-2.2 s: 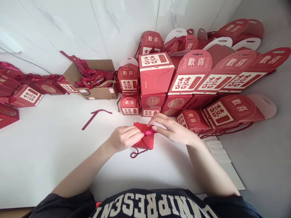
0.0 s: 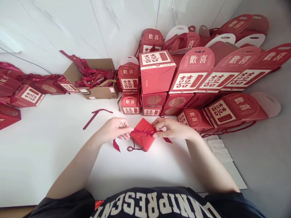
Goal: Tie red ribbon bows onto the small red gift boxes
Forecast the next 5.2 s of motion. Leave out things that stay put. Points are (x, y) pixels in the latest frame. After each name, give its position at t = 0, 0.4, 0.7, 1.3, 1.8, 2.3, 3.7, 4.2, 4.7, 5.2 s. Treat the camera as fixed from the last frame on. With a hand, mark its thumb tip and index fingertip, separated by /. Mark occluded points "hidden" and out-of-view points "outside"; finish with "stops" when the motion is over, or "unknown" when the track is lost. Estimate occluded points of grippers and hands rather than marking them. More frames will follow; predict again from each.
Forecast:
red satin ribbon: (144, 133) (144, 133) (145, 133) (146, 131) (145, 131) (144, 131) (142, 136) (142, 133) (141, 127) (140, 130)
left hand: (135, 128)/(128, 133) (136, 129)/(131, 135) (138, 135)/(130, 139) (139, 131)/(134, 136) (137, 130)/(132, 135) (135, 132)/(129, 136) (130, 132)/(129, 134) (135, 134)/(129, 140) (132, 126)/(128, 134) (131, 132)/(128, 135)
right hand: (154, 136)/(161, 138) (153, 132)/(157, 137) (154, 130)/(161, 134) (154, 130)/(162, 132) (153, 127)/(158, 132) (154, 129)/(163, 133) (152, 126)/(158, 133) (151, 130)/(158, 135) (149, 127)/(155, 132) (151, 126)/(155, 132)

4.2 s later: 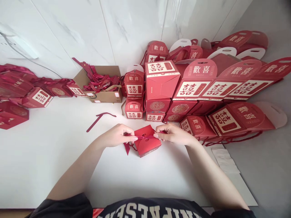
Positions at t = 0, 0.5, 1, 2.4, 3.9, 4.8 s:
red satin ribbon: (145, 137) (144, 132) (143, 134) (146, 133) (142, 133) (141, 134)
left hand: (138, 138)/(132, 145) (136, 130)/(132, 138) (135, 136)/(131, 139) (143, 133)/(144, 133) (144, 132)/(140, 133) (143, 136)/(141, 132)
right hand: (154, 135)/(161, 140) (153, 132)/(159, 137) (154, 131)/(159, 137) (155, 134)/(159, 139) (144, 134)/(143, 130) (146, 135)/(144, 135)

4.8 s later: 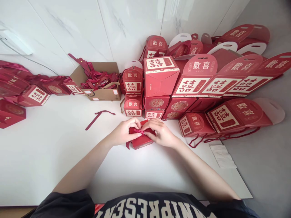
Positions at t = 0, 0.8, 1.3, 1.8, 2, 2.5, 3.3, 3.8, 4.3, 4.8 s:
left hand: (142, 134)/(140, 130) (138, 129)/(138, 134) (138, 129)/(132, 130) (136, 130)/(134, 132) (133, 132)/(131, 133) (131, 128)/(132, 125) (128, 132)/(126, 143) (129, 129)/(137, 128) (125, 127)/(134, 131) (133, 129)/(132, 132)
right hand: (145, 133)/(143, 133) (144, 128)/(143, 130) (143, 131)/(142, 131) (144, 130)/(143, 133) (148, 130)/(147, 132) (152, 128)/(151, 128) (151, 127)/(142, 134) (151, 125)/(146, 126) (150, 127)/(147, 127) (150, 127)/(147, 129)

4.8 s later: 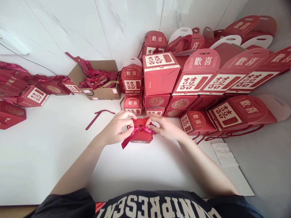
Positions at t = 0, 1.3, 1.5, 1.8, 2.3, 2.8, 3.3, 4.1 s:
small red gift box: (141, 131) (138, 133) (140, 133) (140, 134) (140, 136) (140, 137) (144, 140) (143, 139)
red satin ribbon: (140, 129) (141, 132) (143, 132) (142, 133) (143, 133) (145, 132) (142, 135) (143, 136)
left hand: (133, 128)/(132, 131) (138, 127)/(128, 133) (141, 133)/(133, 134) (141, 136)/(134, 135) (142, 137)/(133, 135) (143, 134)/(132, 135) (146, 139)/(133, 139) (140, 144)/(134, 138)
right hand: (150, 126)/(147, 128) (161, 141)/(161, 140) (156, 125)/(155, 127) (145, 139)/(147, 135) (149, 131)/(147, 132) (154, 127)/(149, 129) (149, 137)/(149, 136) (149, 137)/(154, 138)

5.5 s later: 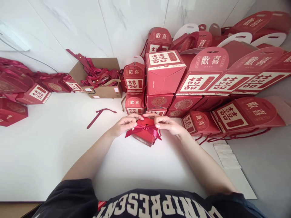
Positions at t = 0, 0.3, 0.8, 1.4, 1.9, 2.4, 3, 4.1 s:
red satin ribbon: (146, 128) (148, 134) (148, 134) (144, 133) (144, 134) (146, 135) (146, 133) (144, 134)
left hand: (138, 125)/(132, 131) (145, 130)/(132, 131) (146, 133)/(136, 136) (139, 126)/(131, 133) (140, 124)/(130, 132) (139, 124)/(133, 131) (144, 132)/(138, 132) (147, 139)/(144, 132)
right hand: (156, 127)/(161, 131) (153, 127)/(156, 133) (153, 126)/(158, 132) (162, 134)/(167, 143) (157, 145)/(161, 151) (169, 140)/(168, 141) (145, 156)/(134, 148) (153, 145)/(151, 129)

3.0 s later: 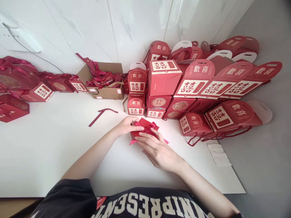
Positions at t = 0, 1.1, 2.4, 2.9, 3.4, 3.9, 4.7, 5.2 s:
small red gift box: (145, 130) (147, 133) (146, 131) (142, 130) (146, 131) (141, 143) (111, 130) (33, 148)
red satin ribbon: (147, 129) (145, 131) (146, 129) (142, 128) (145, 132) (141, 142) (114, 127) (51, 137)
left hand: (145, 129)/(139, 129) (148, 135)/(145, 129) (142, 125)/(135, 126) (137, 116)/(134, 115) (150, 138)/(138, 119) (143, 160)/(134, 124) (117, 142)/(96, 119) (72, 147)/(41, 140)
right hand: (146, 150)/(136, 142) (153, 141)/(151, 126) (154, 139)/(152, 125) (156, 141)/(151, 130) (163, 141)/(161, 132) (163, 143)/(160, 135) (163, 145)/(159, 138) (161, 147)/(156, 140)

